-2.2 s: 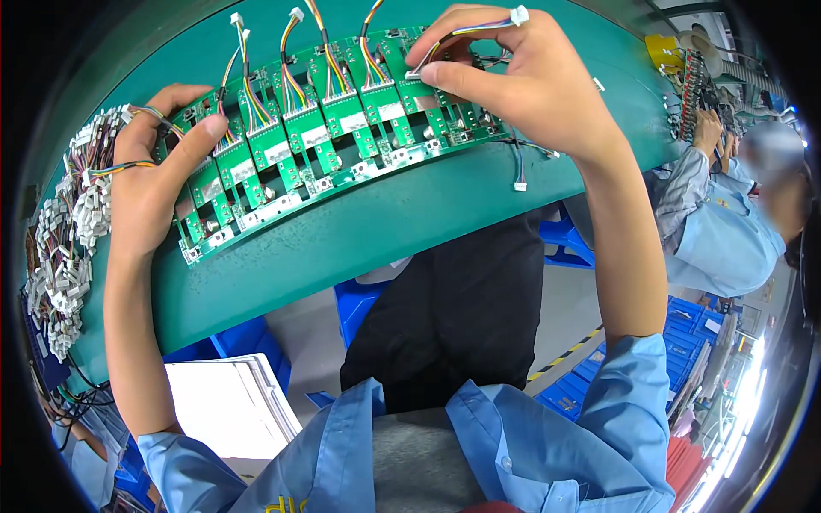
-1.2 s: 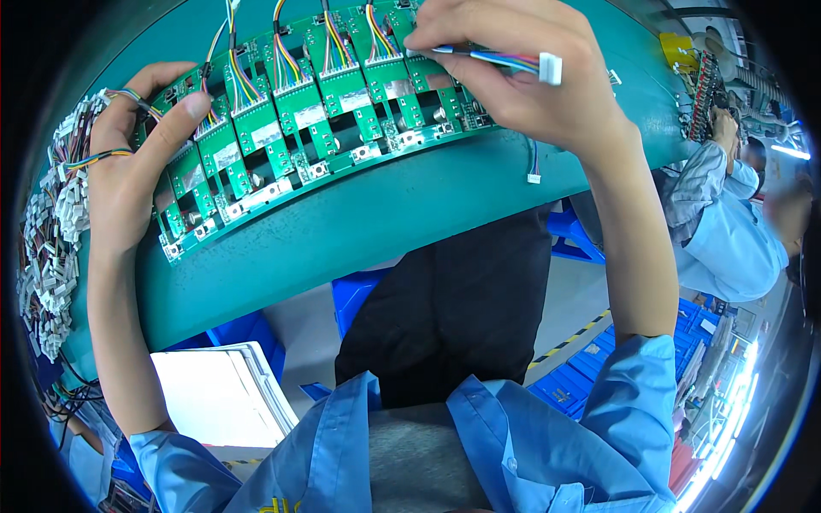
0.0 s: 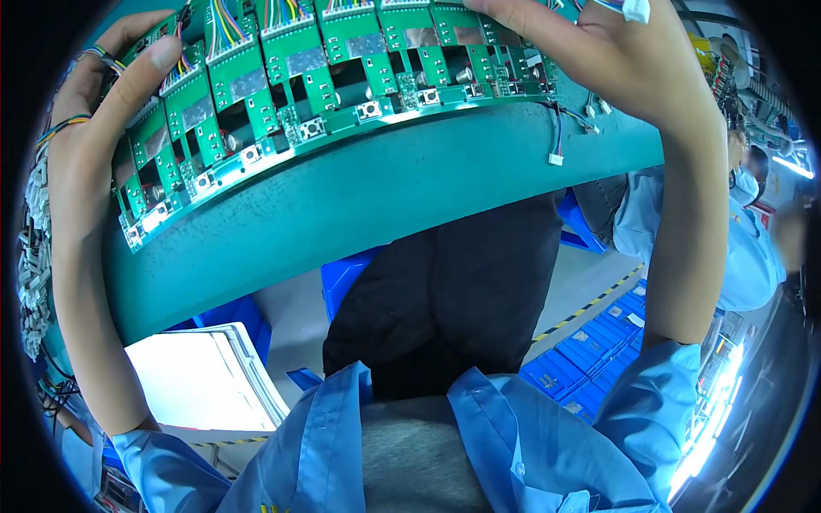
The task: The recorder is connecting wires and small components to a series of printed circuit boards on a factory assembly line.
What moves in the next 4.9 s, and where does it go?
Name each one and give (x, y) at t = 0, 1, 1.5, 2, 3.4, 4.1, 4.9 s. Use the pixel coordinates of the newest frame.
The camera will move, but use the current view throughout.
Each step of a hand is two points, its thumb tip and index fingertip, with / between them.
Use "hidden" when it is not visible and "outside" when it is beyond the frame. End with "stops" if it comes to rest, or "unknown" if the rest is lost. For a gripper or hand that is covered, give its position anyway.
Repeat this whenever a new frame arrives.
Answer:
multicolored wire harness with white connectors: (600, 4) (551, 12) (526, 18) (492, 20) outside stops
multicolored wire harness with white connectors: hidden hidden hidden hidden (556, 21) outside outside
right hand: (502, 4)/(507, 1) (525, 3)/(534, 14) (496, 12)/(506, 16) (482, 21)/(477, 13) (573, 20)/(572, 22) outside (509, 4)/(513, 11)

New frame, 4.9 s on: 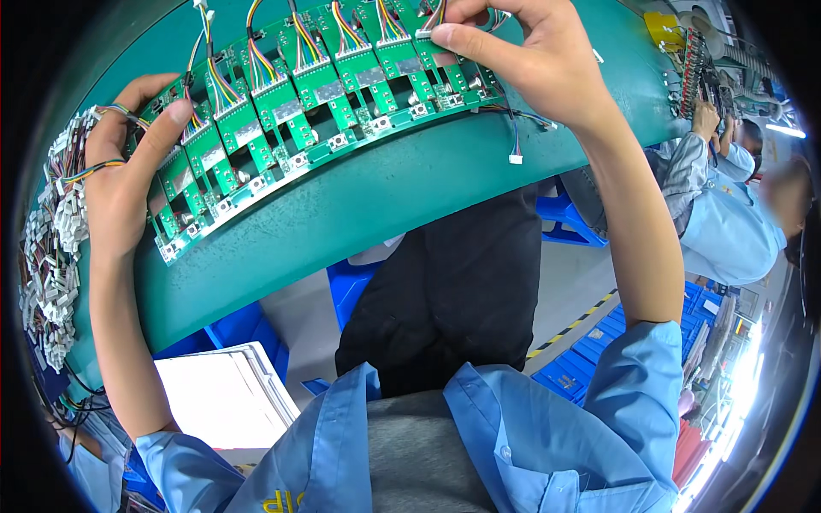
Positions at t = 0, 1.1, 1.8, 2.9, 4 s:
multicolored wire harness with white connectors: (443, 8) (430, 19) (431, 20) (436, 13) (444, 11)

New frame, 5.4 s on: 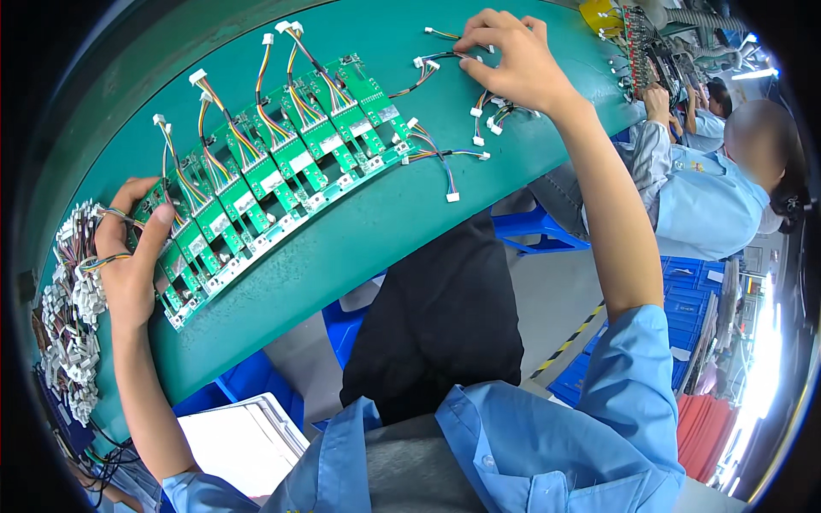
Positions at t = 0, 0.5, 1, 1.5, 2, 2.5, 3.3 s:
multicolored wire harness with white connectors: (452, 54) (453, 31) (422, 37) (369, 50) (381, 54) (387, 62) (327, 60)
right hand: (467, 54)/(465, 49) (460, 60)/(459, 59) (399, 68)/(399, 62) (373, 87)/(380, 93) (375, 90)/(376, 90) (373, 92)/(375, 85) (360, 80)/(363, 62)

